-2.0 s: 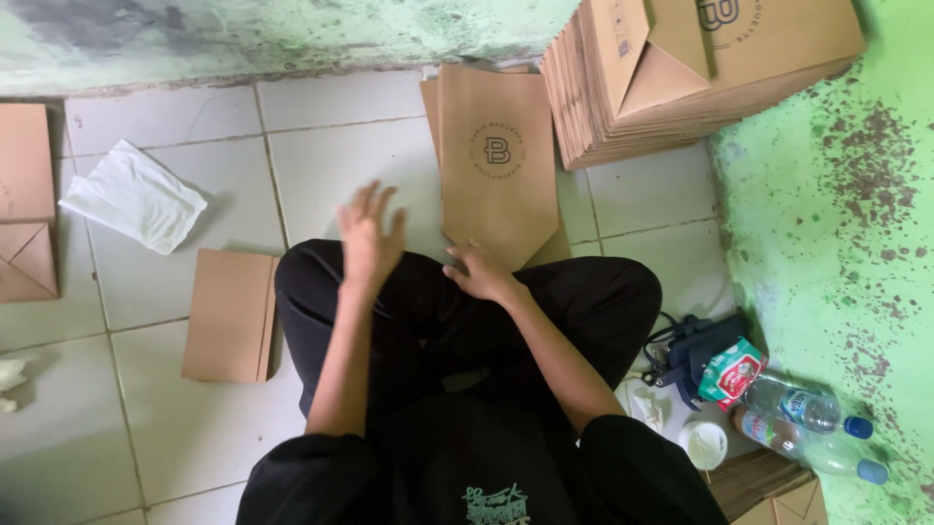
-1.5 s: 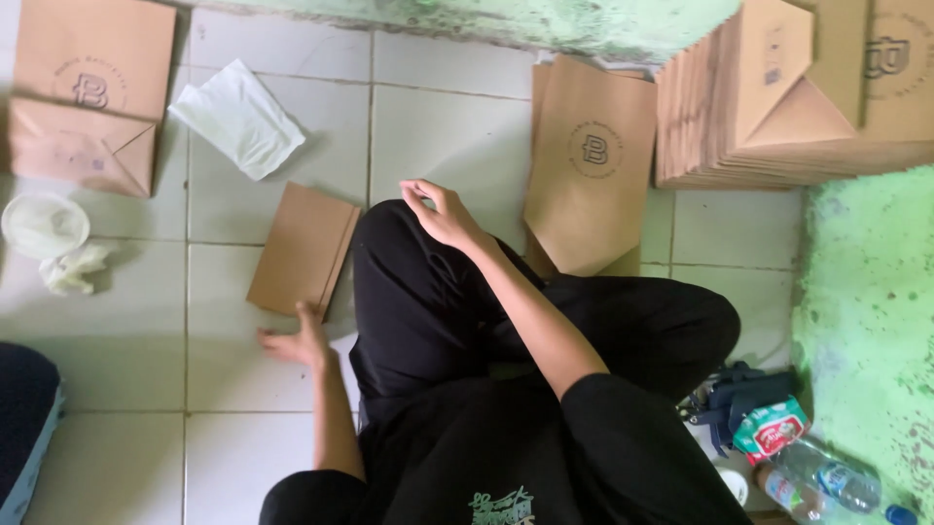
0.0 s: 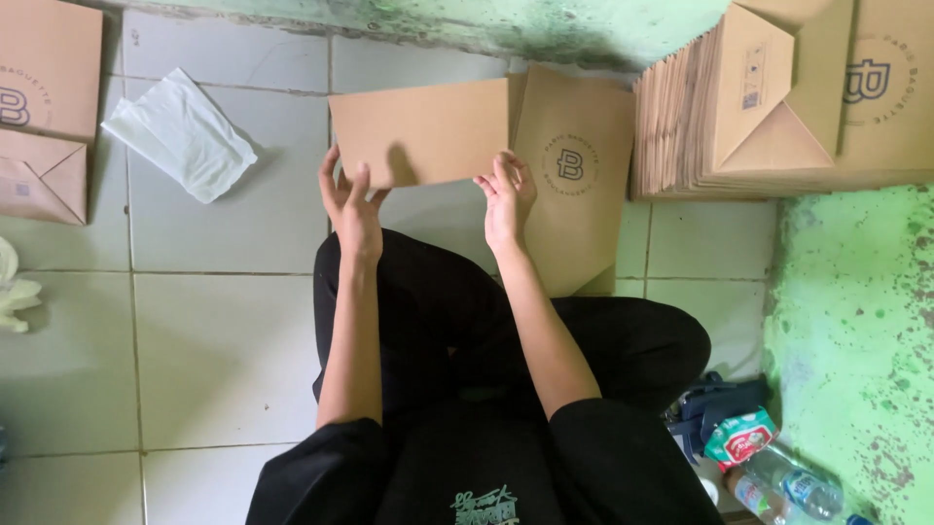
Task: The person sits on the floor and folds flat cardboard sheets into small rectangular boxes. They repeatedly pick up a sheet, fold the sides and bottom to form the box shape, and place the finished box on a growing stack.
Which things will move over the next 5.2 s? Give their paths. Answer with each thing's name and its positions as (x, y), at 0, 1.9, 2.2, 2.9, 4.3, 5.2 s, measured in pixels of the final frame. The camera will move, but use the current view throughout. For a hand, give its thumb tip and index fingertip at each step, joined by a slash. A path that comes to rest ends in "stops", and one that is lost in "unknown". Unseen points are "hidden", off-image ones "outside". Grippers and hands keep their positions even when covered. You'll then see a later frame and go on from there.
stack of brown cardboard rectangles: (420, 134) (443, 142) stops
single brown cardboard rectangle: hidden hidden hidden hidden (442, 187) (449, 167)
left hand: (362, 163)/(337, 142) (510, 185)/(513, 150) (525, 187)/(534, 168) (549, 219)/(545, 188) (395, 191)/(381, 170) (371, 174)/(359, 150)
right hand: (498, 156)/(502, 156) (607, 194)/(611, 170) (588, 223)/(583, 178) (555, 205)/(569, 175) (496, 231)/(500, 194) (510, 161)/(515, 146)

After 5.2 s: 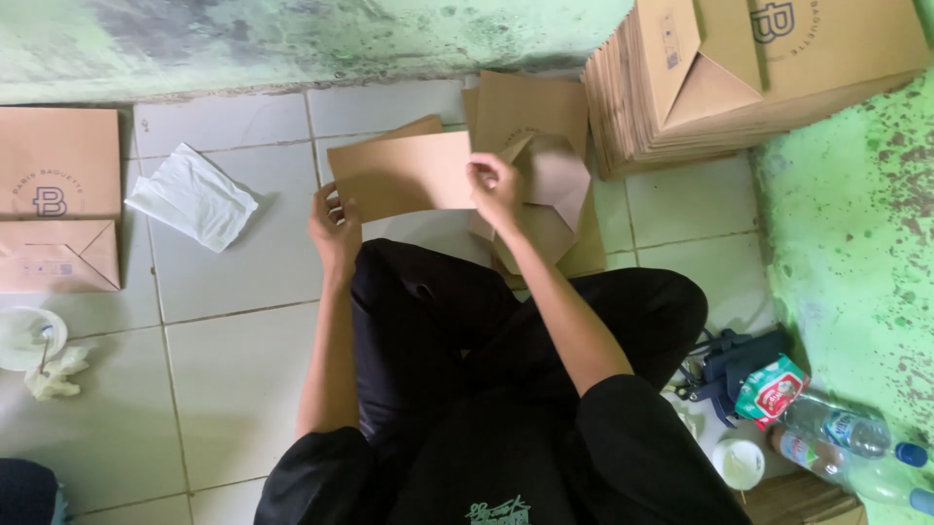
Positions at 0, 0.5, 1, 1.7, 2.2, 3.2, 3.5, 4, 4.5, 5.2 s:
single brown cardboard rectangle: (401, 175) (539, 202) (575, 196) (571, 193) (570, 185) (570, 185) hidden hidden hidden hidden
left hand: (348, 203)/(333, 185) (480, 211)/(470, 191) (549, 212)/(516, 200) (545, 225)/(535, 198) (488, 187)/(490, 181) (493, 186)/(502, 181) (511, 233)/(512, 193) (500, 227)/(502, 207) (509, 223)/(500, 195) (516, 248)/(513, 220)
right hand: (468, 166)/(470, 153) (573, 186)/(612, 167) (585, 166)/(601, 174) (587, 162)/(586, 168) (571, 186)/(582, 162) (562, 189)/(563, 185) (531, 228)/(531, 184) (541, 215)/(544, 189) (558, 199)/(559, 184) (537, 262)/(528, 227)

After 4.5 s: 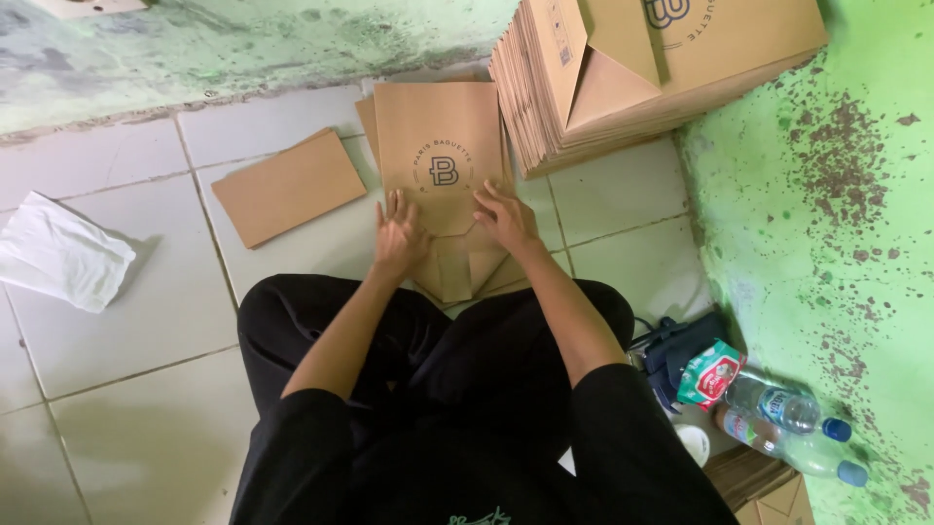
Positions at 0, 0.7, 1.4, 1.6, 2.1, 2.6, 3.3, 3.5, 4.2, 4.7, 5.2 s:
left hand: (432, 237)/(418, 208) (443, 262)/(437, 232) (430, 300)/(431, 250) (433, 296)/(428, 254) (426, 262)/(417, 254) (432, 250)/(434, 238) (437, 258)/(430, 235) (413, 258)/(428, 235) (407, 243)/(426, 230) (417, 238)/(435, 221) (410, 249)/(430, 224)
right hand: (475, 211)/(476, 193) (464, 276)/(449, 241) (480, 262)/(453, 260) (496, 262)/(457, 249) (490, 259)/(491, 257) (480, 242)/(473, 228) (452, 261)/(470, 229) (478, 256)/(475, 229) (492, 232)/(488, 229) (474, 215)/(490, 218) (499, 247)/(488, 224)

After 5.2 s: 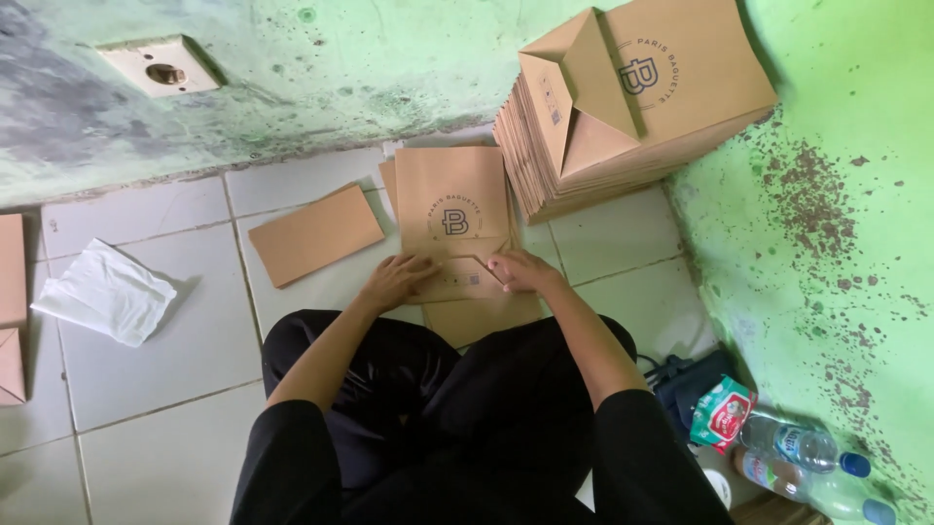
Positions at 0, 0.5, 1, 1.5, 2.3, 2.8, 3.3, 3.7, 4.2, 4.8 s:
brown paper bag with logo: (454, 223) (459, 233) (450, 238) (902, 73) (649, 79) (648, 83) (657, 93) stops
brown paper bag with logo: (474, 318) (474, 318) (474, 318) (474, 318) (474, 318) (474, 318) (474, 318) (469, 248) (473, 242) (488, 237)
left hand: (421, 293)/(439, 270) (422, 310)/(440, 279) (407, 280)/(409, 282) (566, 135)/(526, 136) (570, 122)/(536, 112) (564, 132)/(545, 90) (467, 235)/(440, 208) (444, 300)/(437, 282) (454, 300)/(444, 285) (517, 354)/(468, 237)
right hand: (503, 291)/(493, 269) (493, 284)/(514, 245) (501, 285)/(515, 248) (815, 149)/(894, 149) (606, 143)/(623, 147) (620, 175)/(672, 143) (515, 263)/(531, 245) (501, 281)/(531, 244) (519, 265)/(528, 272) (460, 320)/(471, 301)

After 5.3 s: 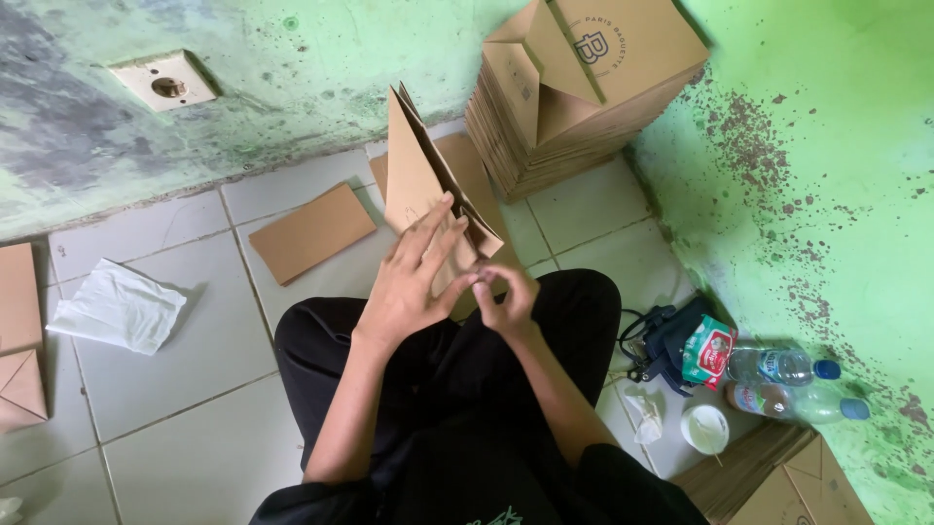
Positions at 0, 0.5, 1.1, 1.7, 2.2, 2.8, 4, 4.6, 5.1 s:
brown paper bag with logo: (435, 190) (424, 195) (470, 190) (483, 194) (479, 201) (470, 209) (475, 191) (487, 186) (482, 181)
left hand: (475, 272)/(471, 225) (488, 298)/(452, 233) (464, 265)/(465, 268) (448, 255)/(437, 258) (456, 294)/(443, 271) (445, 297)/(413, 293) (434, 248)/(428, 236) (449, 271)/(447, 251) (444, 269)/(440, 252)
right hand: (471, 285)/(481, 276) (449, 281)/(438, 215) (516, 246)/(472, 227) (496, 258)/(463, 236) (499, 295)/(474, 271) (513, 303)/(555, 277) (508, 253)/(495, 210) (493, 281)/(495, 236) (492, 277)/(504, 251)

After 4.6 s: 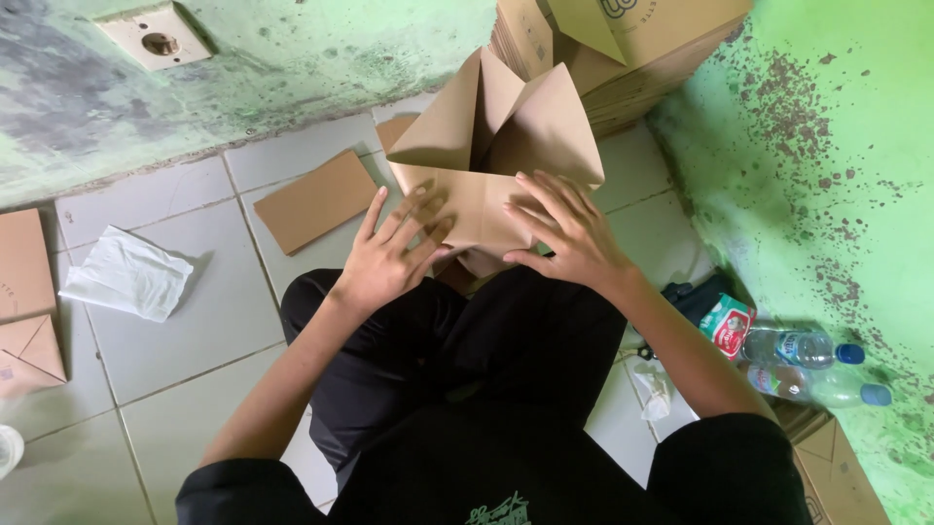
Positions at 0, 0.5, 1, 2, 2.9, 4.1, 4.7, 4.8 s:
brown paper bag with logo: (493, 157) (486, 154) (488, 161) (431, 173) (446, 208) (459, 181) (522, 187) (509, 198)
left hand: (454, 247)/(451, 226) (449, 245)/(445, 227) (433, 249)/(432, 245) (436, 282)/(434, 279) (447, 254)/(450, 264) (459, 271)/(463, 266) (417, 222)/(422, 230) (422, 211)/(429, 217)
right hand: (500, 258)/(503, 210) (499, 254)/(512, 226) (495, 257)/(501, 242) (539, 226)/(511, 231) (509, 253)/(495, 239) (507, 265)/(503, 259) (496, 283)/(492, 260) (507, 269)/(498, 256)

